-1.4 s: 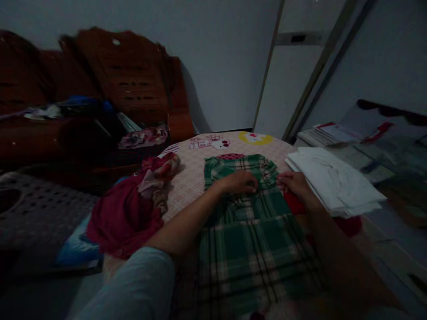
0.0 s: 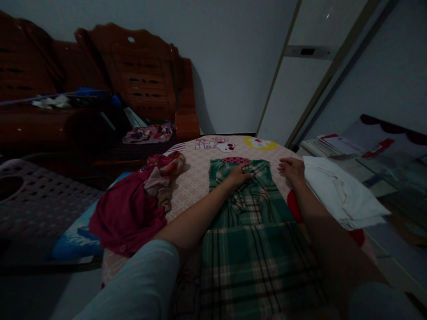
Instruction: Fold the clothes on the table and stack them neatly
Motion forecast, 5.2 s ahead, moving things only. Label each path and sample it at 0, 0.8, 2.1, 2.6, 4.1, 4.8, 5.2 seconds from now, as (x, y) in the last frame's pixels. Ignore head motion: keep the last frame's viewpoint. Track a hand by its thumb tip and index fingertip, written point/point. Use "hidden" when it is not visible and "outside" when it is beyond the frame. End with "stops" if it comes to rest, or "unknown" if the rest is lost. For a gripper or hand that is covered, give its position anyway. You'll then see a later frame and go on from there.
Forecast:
left hand: (254, 176)/(251, 165) (242, 179)/(243, 176) (236, 171)/(237, 168) (248, 173)/(249, 174) (251, 173)/(249, 175) (237, 170)/(237, 171) (238, 172)/(237, 172)
right hand: (281, 164)/(278, 161) (264, 165)/(259, 164) (267, 164)/(266, 163) (258, 199)/(257, 201) (255, 200)/(251, 197) (253, 200)/(249, 200) (253, 201)/(249, 202)

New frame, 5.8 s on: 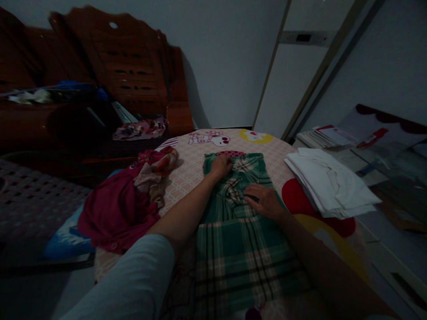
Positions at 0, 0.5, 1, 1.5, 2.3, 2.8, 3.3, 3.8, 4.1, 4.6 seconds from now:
left hand: (230, 165)/(232, 164) (232, 135)/(233, 130) (228, 163)/(229, 165) (231, 221)/(231, 216) (234, 230)/(224, 222) (227, 232)/(223, 225) (228, 232)/(224, 224) (227, 235)/(223, 224) (226, 237)/(228, 227) (237, 233)/(231, 226)
right hand: (245, 198)/(241, 197) (278, 180)/(275, 182) (273, 204)/(268, 203) (272, 217)/(268, 211) (271, 222)/(270, 220) (280, 217)/(276, 218) (288, 217)/(281, 218) (291, 216)/(284, 216) (291, 226)/(281, 221) (277, 223)/(274, 218)

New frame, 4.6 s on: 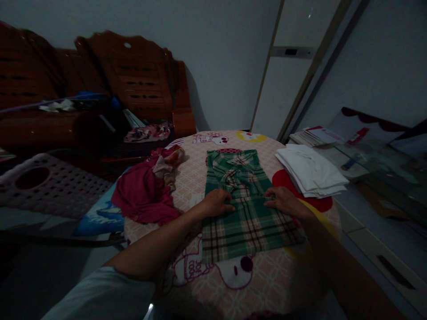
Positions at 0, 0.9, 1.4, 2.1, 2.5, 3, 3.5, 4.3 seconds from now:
green plaid shirt: (242, 200) (239, 180) (237, 179) stops
left hand: (234, 210)/(230, 206) (227, 153)/(227, 150) (219, 151)/(223, 146) (209, 162)/(207, 164) (206, 161)/(205, 159) (222, 168)/(222, 160) (236, 185)/(239, 170) (230, 168)/(232, 163)
right hand: (267, 203)/(265, 199) (256, 152)/(255, 149) (250, 157)/(248, 154) (244, 176)/(244, 169) (242, 179)/(242, 169) (244, 176)/(245, 168) (247, 174)/(248, 166) (244, 170)/(244, 163)

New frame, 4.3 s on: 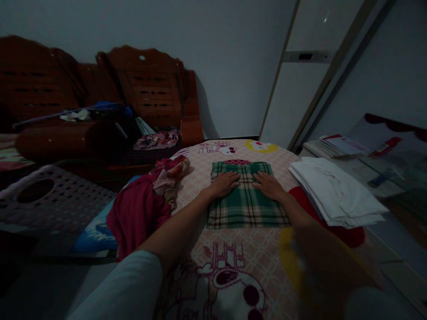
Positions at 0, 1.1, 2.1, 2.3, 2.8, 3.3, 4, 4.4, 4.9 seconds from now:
green plaid shirt: (246, 193) (245, 193) (250, 204) stops
left hand: (238, 184)/(240, 176) (219, 166)/(220, 162) (218, 203)/(224, 200) (217, 206)/(222, 204) (239, 200)/(245, 200) (256, 217)/(261, 199) (257, 221)/(266, 206) stops
right hand: (253, 185)/(253, 176) (266, 165)/(263, 163) (287, 207)/(280, 201) (288, 209)/(281, 205) (284, 203)/(273, 196) (266, 210)/(257, 201) (290, 202)/(285, 200) stops

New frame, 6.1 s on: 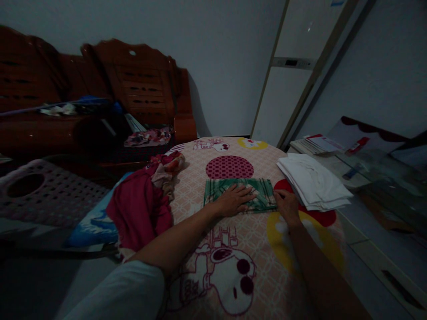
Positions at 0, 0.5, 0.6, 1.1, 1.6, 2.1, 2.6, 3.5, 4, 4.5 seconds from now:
green plaid shirt: (240, 196) (240, 195) (240, 195) (240, 195) (239, 195) (239, 195) (239, 196) (248, 192) (313, 166) (319, 178)
left hand: (248, 209)/(256, 196) (248, 209)/(256, 196) (248, 209)/(256, 196) (248, 209)/(256, 196) (247, 208)/(255, 198) (212, 179)/(212, 175) (210, 185)/(208, 183) (223, 175)/(221, 173) (285, 137)/(289, 128) (291, 170)/(299, 164)
right hand: (275, 193)/(271, 192) (275, 193)/(271, 192) (275, 193)/(271, 192) (275, 193)/(271, 191) (262, 199)/(257, 197) (276, 189)/(271, 191) (268, 191)/(269, 190) (279, 188)/(279, 178) (335, 186)/(341, 178) (341, 196)/(344, 186)

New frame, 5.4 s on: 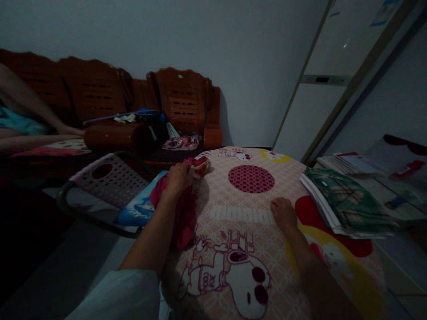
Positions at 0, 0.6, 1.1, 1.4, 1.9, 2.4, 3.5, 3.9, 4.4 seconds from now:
magenta garment: (179, 204) (182, 201) (210, 201) (224, 204) (250, 210) (252, 208) (256, 208) (256, 218) (262, 206)
left hand: (194, 173)/(191, 172) (185, 159)/(184, 164) (265, 199)/(265, 202) (253, 194)/(256, 192) (243, 197)/(245, 184) (237, 179)/(237, 180) (244, 186)/(246, 185) (247, 203)/(246, 191) (241, 189)/(241, 178)
right hand: (272, 203)/(270, 204) (273, 205)/(270, 203) (261, 208)/(259, 208) (275, 199)/(272, 197) (287, 197)/(289, 192) unknown

